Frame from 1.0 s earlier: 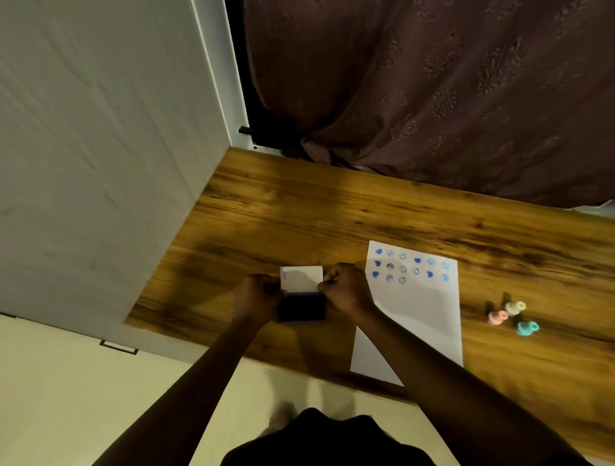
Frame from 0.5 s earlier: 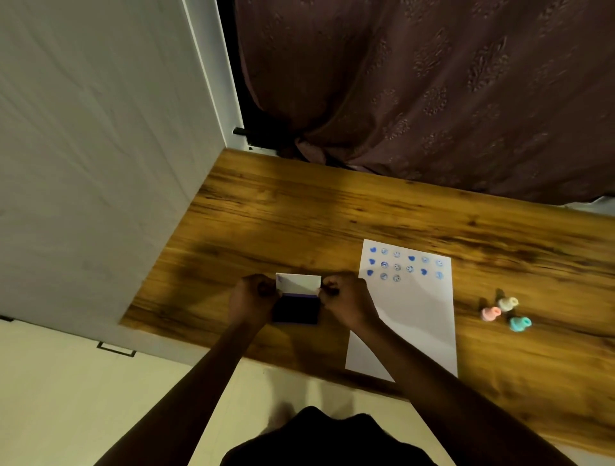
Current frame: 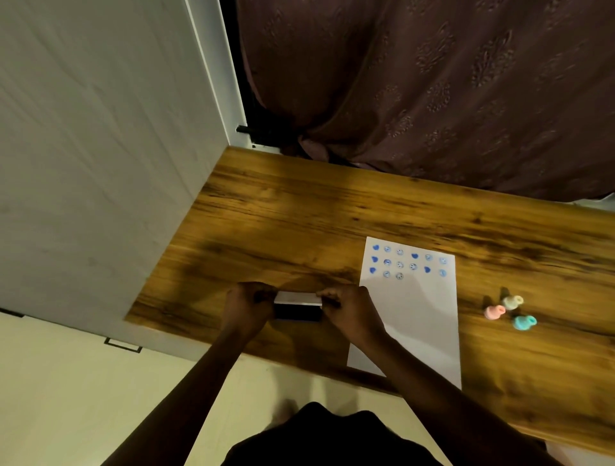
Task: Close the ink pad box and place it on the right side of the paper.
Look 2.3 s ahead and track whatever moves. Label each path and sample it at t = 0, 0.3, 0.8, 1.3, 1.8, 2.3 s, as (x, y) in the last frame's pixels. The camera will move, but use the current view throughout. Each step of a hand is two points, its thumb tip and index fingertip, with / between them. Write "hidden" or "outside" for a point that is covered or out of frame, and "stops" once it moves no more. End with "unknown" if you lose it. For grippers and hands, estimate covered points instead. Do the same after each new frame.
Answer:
ink pad box with white lid: (298, 306) (297, 308) (297, 309) (306, 306) (412, 305) (508, 347)
left hand: (272, 300)/(281, 296) (276, 301)/(281, 301) (278, 307)/(277, 298) (287, 303)/(283, 296) (391, 299)/(388, 287) (489, 336)/(484, 329)
right hand: (321, 301)/(318, 291) (318, 308)/(317, 296) (316, 309)/(316, 296) (331, 309)/(330, 304) (439, 315)/(447, 316) (540, 355)/(548, 355)

